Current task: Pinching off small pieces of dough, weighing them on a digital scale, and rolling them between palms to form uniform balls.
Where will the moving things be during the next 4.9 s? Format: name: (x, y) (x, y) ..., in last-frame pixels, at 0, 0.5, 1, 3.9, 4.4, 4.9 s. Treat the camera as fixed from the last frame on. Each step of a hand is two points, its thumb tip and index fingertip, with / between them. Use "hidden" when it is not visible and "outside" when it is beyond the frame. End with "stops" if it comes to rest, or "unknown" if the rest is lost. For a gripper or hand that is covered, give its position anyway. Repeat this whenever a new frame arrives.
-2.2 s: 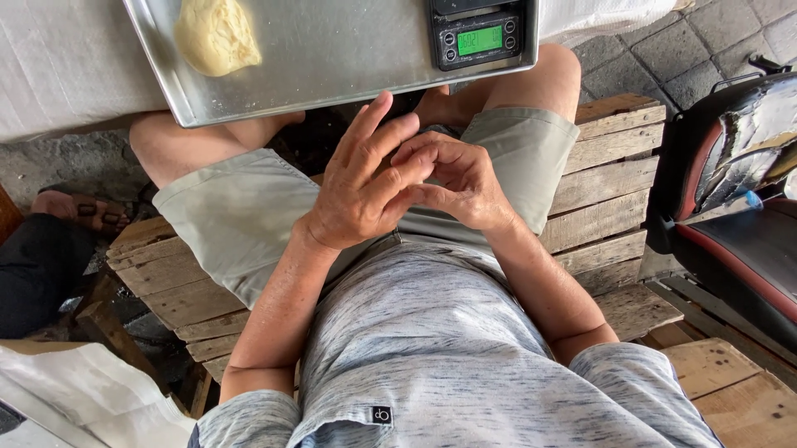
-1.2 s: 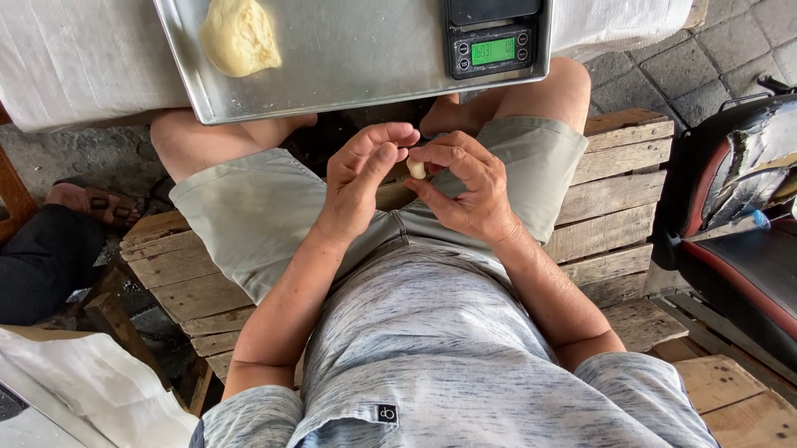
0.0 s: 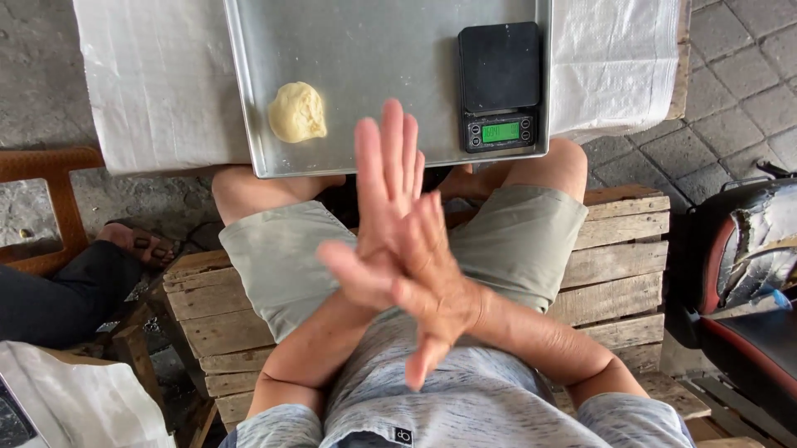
small dough piece: hidden hidden hidden hidden (446, 262) (482, 265)
left hand: (322, 253)/(365, 123) (362, 320)/(432, 185) (351, 333)/(390, 183) (512, 340)/(446, 165) (504, 320)/(456, 237) (457, 348)/(477, 164)
right hand: (413, 389)/(403, 290) (407, 394)/(386, 282) (438, 395)/(439, 249) (574, 175)/(486, 129) (600, 187)/(467, 127) (446, 319)/(496, 240)

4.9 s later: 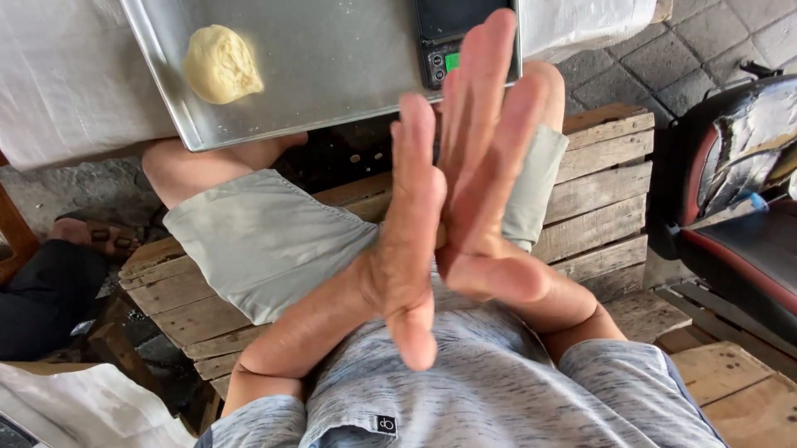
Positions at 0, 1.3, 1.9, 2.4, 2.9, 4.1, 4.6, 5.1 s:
small dough piece: (441, 235) hidden (402, 134) (357, 81) outside hidden hidden hidden
left hand: (416, 345)/(410, 104) (356, 172)/(341, 9) (341, 115)/(408, 58) (355, 91)/(356, 41) outside unknown
right hand: (411, 296)/(456, 200) (434, 208)/(435, 49) (470, 75)/outside (601, 86)/(612, 26) (538, 118)/(565, 79) (510, 98)/(533, 69) (450, 102)/(452, 80) (246, 92)/(246, 52)

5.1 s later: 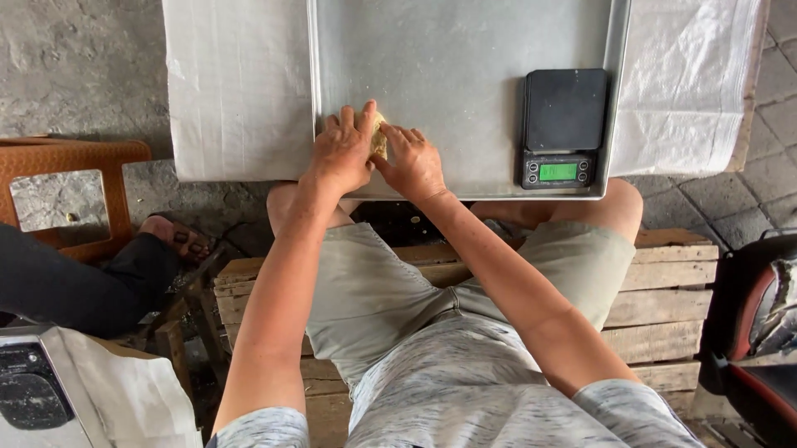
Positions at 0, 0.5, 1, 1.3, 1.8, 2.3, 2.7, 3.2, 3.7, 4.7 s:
small dough piece: hidden hidden hidden (455, 157) (562, 130) (561, 130) (561, 130) (561, 130) (551, 129) (469, 238)
left hand: (370, 168)/(369, 106) (367, 168)/(374, 107) (362, 167)/(382, 118) (369, 164)/(383, 111) (372, 166)/(383, 112) (373, 165)/(380, 107) (374, 166)/(380, 107) (374, 165)/(382, 108) (359, 161)/(383, 106) (465, 240)/(467, 226)
right hand: (371, 155)/(383, 127) (379, 152)/(384, 141) (389, 160)/(395, 155) (454, 151)/(459, 154) (571, 121)/(569, 119) (613, 117)/(626, 143) (610, 118)/(634, 142) (592, 123)/(605, 139) (553, 136)/(555, 136) (473, 241)/(474, 234)

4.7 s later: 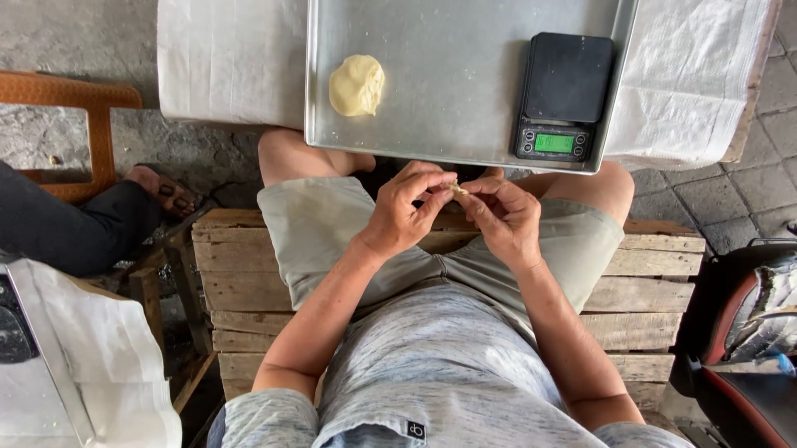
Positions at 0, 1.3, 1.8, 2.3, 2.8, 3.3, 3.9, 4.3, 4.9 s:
small dough piece: (456, 188) hidden (461, 191) (464, 193) (460, 197) (469, 197) (482, 199) (470, 201) (468, 198)
left hand: (452, 191)/(455, 177) (466, 195)/(475, 188) (458, 199)/(461, 181) (456, 199)/(459, 194) (457, 206)/(461, 184) (459, 195)/(462, 186) (468, 209)/(475, 194) (463, 206)/(466, 188) (461, 198)/(462, 183)
right hand: (461, 195)/(463, 188) (478, 187)/(464, 191) (457, 199)/(464, 179) (466, 197)/(468, 188) (459, 208)/(452, 197) (466, 207)/(460, 195) (476, 205)/(471, 196) (468, 205)/(464, 194) (471, 200)/(465, 200)

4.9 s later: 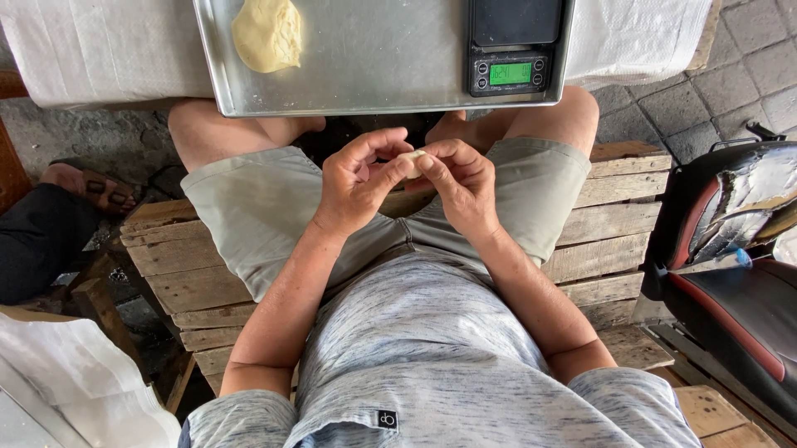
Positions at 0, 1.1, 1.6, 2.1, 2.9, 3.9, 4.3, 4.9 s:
left hand: (408, 155)/(406, 137) (418, 167)/(418, 157) (408, 151)/(412, 148) (409, 168)/(406, 157) (406, 162)/(408, 153) (409, 149)/(409, 136) (406, 150)/(409, 153) (411, 151)/(416, 145)
right hand: (420, 156)/(414, 156) (416, 161)/(416, 147) (421, 158)/(418, 150) (418, 168)/(413, 159) (427, 146)/(423, 143) (423, 149)/(420, 142) (423, 148)/(426, 140) (429, 152)/(430, 143)

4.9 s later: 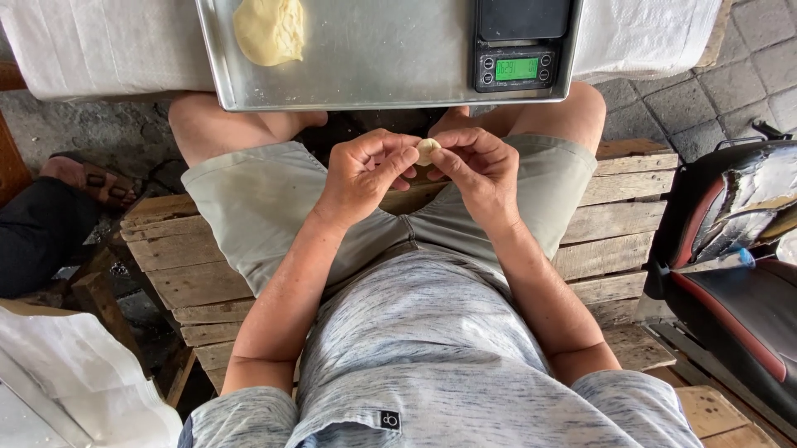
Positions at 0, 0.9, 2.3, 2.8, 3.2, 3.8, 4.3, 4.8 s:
left hand: (414, 150)/(420, 144) (418, 160)/(415, 148) (418, 157)/(417, 152) (416, 160)/(419, 155) (413, 160)/(409, 151) (411, 159)/(414, 153) (426, 170)/(423, 156) (420, 168)/(420, 154)
right hand: (432, 151)/(434, 142) (428, 159)/(425, 149) (421, 172)/(425, 150) (436, 164)/(430, 148) (424, 171)/(427, 153) (433, 167)/(429, 150) (431, 167)/(431, 153) (424, 171)/(431, 155)

